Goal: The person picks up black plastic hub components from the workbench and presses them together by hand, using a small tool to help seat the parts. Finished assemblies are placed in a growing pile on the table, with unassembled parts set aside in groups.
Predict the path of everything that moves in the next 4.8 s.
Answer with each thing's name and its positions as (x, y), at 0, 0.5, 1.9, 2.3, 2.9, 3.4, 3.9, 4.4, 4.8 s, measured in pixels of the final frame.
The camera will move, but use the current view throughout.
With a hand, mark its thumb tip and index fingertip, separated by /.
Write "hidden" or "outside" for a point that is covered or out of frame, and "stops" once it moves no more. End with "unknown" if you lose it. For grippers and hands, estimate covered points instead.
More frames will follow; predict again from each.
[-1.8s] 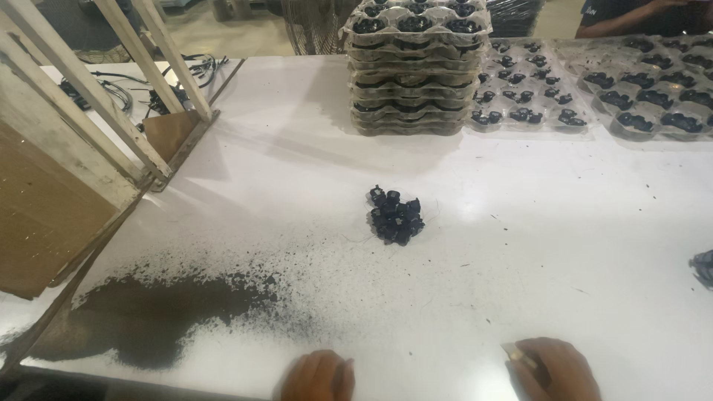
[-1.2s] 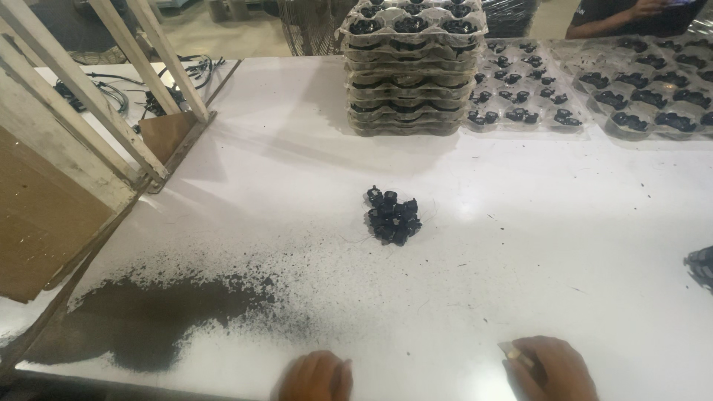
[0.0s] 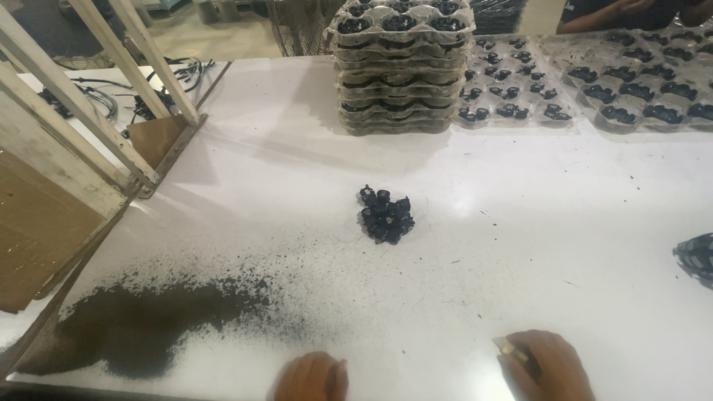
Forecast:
small cream-handled blade tool: (508, 348) (508, 348) hidden hidden (501, 356) (447, 357) (452, 370) outside outside
black plastic hub: hidden hidden (201, 312) (251, 290) (312, 327) (430, 377) (436, 380) stops
left hand: (340, 364)/(330, 367) (342, 365)/(331, 367) (332, 352)/(324, 344) (257, 273)/(231, 254) (319, 341)/(314, 321) (430, 394)/(415, 370) outside/(426, 384) outside/(420, 390) outside/(423, 396)

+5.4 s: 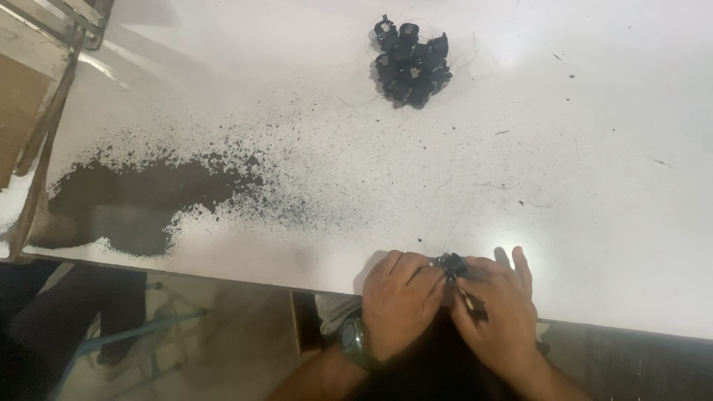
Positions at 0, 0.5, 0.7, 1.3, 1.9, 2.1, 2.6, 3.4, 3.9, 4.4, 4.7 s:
small cream-handled blade tool: (461, 292) (466, 300) (464, 298) (462, 245) (463, 254) (463, 255) (460, 302) (479, 301) (629, 213) (475, 239) (461, 246)
black plastic hub: (452, 265) (449, 265) (448, 264) (449, 262) (451, 272) (449, 274) (450, 275) (457, 276) (625, 194) (634, 197) (634, 197)
black plastic hub: hidden hidden hidden hidden (198, 173) (198, 173) (198, 173) (198, 173) (181, 164) (413, 250) (447, 279)
left hand: (441, 280)/(438, 273) (439, 280)/(439, 270) (436, 280)/(437, 270) (436, 267)/(436, 256) (437, 281)/(435, 273) (429, 273)/(426, 265) (437, 285)/(428, 283) (442, 286)/(437, 284) (208, 151)/(180, 149) (420, 261)/(408, 244) (435, 295)/(443, 257)
right hand: (458, 296)/(464, 287) (461, 295)/(463, 284) (458, 291)/(457, 281) (448, 287)/(457, 251) (449, 293)/(459, 264) (450, 295)/(459, 265) (455, 301)/(464, 288) (472, 293)/(477, 281) (614, 224)/(628, 206) (475, 277)/(473, 249) (452, 295)/(456, 251)

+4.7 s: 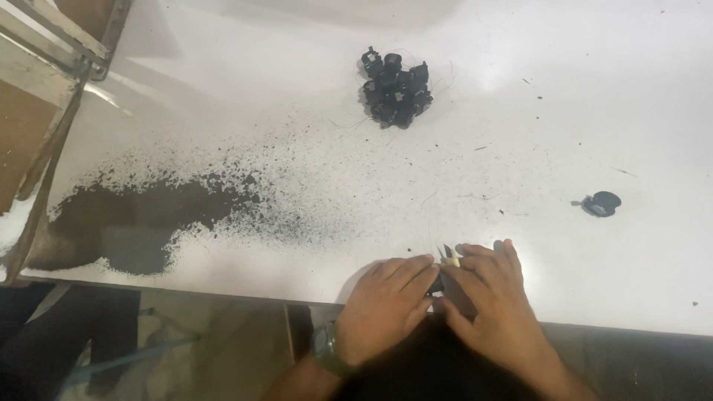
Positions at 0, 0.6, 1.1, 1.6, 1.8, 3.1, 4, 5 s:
small cream-handled blade tool: (451, 257) (464, 261) (460, 316) (456, 314) (459, 319) (460, 272) (455, 274) (465, 269)
left hand: (428, 306)/(433, 268) (423, 304)/(422, 293) (430, 302)/(427, 294) (433, 304)/(435, 294) (430, 302)/(428, 293) (436, 283)/(430, 283) (423, 302)/(417, 295) (427, 297)/(418, 293)
right hand: (445, 306)/(446, 262) (442, 309)/(452, 277) (452, 310)/(459, 302) (448, 313)/(455, 304) (450, 313)/(456, 307) (443, 306)/(451, 278) (436, 307)/(449, 285) (450, 307)/(458, 283)

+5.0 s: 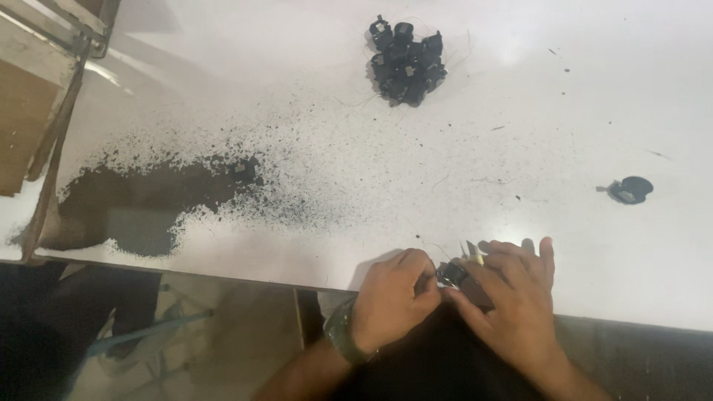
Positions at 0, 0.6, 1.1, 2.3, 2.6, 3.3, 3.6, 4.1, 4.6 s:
small cream-handled blade tool: (476, 255) (487, 305) (588, 223) (477, 248) (483, 250) (477, 304) stops
black plastic hub: (451, 273) (457, 276) (563, 207) (606, 195) stops
black plastic hub: (244, 170) (244, 170) (244, 170) (458, 268) (463, 271) stops
left hand: (435, 282)/(426, 279) (457, 290)/(445, 283) (325, 190)/(301, 177) (442, 288)/(451, 266) (445, 290)/(446, 272) (448, 292)/(450, 281) (451, 289)/(452, 278) (451, 293)/(450, 284) (453, 286)/(453, 278)
right hand: (459, 293)/(468, 269) (476, 299)/(480, 286) (579, 236)/(590, 224) (460, 286)/(468, 254) (466, 290)/(477, 264) (467, 298)/(475, 288) stops

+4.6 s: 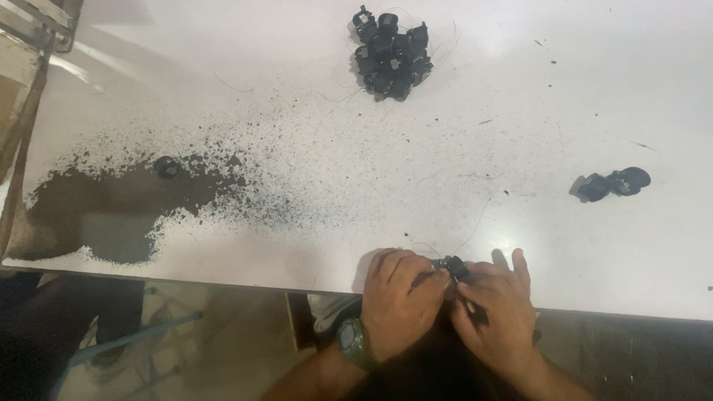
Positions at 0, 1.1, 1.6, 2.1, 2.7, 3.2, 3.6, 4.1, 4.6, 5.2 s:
small cream-handled blade tool: (466, 299) (468, 298) (471, 245) (465, 252) (470, 282) (477, 295) (592, 228) (504, 234) (465, 241) (463, 247)
black plastic hub: (453, 267) (449, 268) (461, 264) (458, 269) (461, 273) (461, 273) (572, 220) stops
black plastic hub: hidden hidden hidden (178, 179) (178, 179) (178, 179) (178, 179) (263, 181) (450, 265) (449, 267)
left hand: (444, 283)/(443, 275) (437, 278)/(435, 266) (444, 267)/(443, 257) (438, 279)/(437, 269) (439, 274)/(432, 276) (452, 282)/(444, 277) (256, 194)/(231, 178) (288, 188)/(282, 173) (430, 279)/(430, 245) (436, 279)/(434, 256)
right hand: (458, 295)/(464, 287) (462, 290)/(462, 281) (453, 279)/(464, 250) (448, 287)/(458, 259) (464, 292)/(470, 281) (471, 292)/(473, 279) (574, 238)/(590, 232) (504, 251)/(503, 242) (451, 279)/(461, 247) (452, 286)/(458, 256)

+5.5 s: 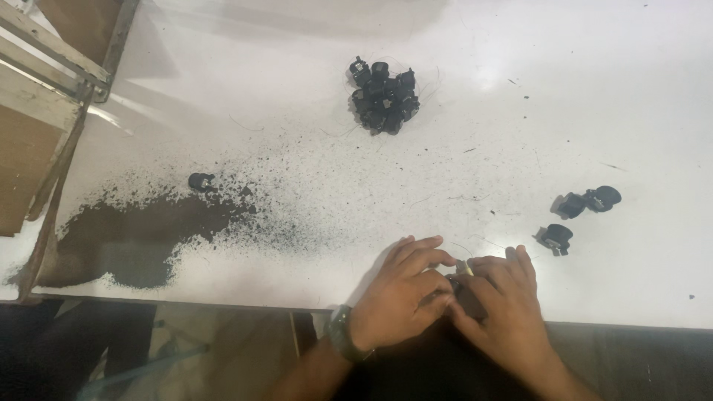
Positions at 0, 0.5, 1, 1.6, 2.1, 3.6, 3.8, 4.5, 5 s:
small cream-handled blade tool: (463, 268) (479, 277) (470, 311) (465, 314) hidden (464, 266) (463, 266) (472, 294) (475, 315)
left hand: (446, 301)/(440, 296) (434, 332)/(413, 295) (443, 300)/(438, 289) (444, 306)/(443, 297) (441, 300)/(438, 294) (428, 295)/(424, 287) (438, 301)/(435, 293) (437, 296)/(429, 293) (443, 299)/(437, 297)
right hand: (452, 306)/(460, 277) (461, 306)/(470, 284) (463, 312)/(469, 299) (459, 315)/(464, 304) (462, 321)/(467, 311) (448, 301)/(457, 276) (450, 306)/(456, 278) (466, 307)/(471, 296) (462, 308)/(465, 296)

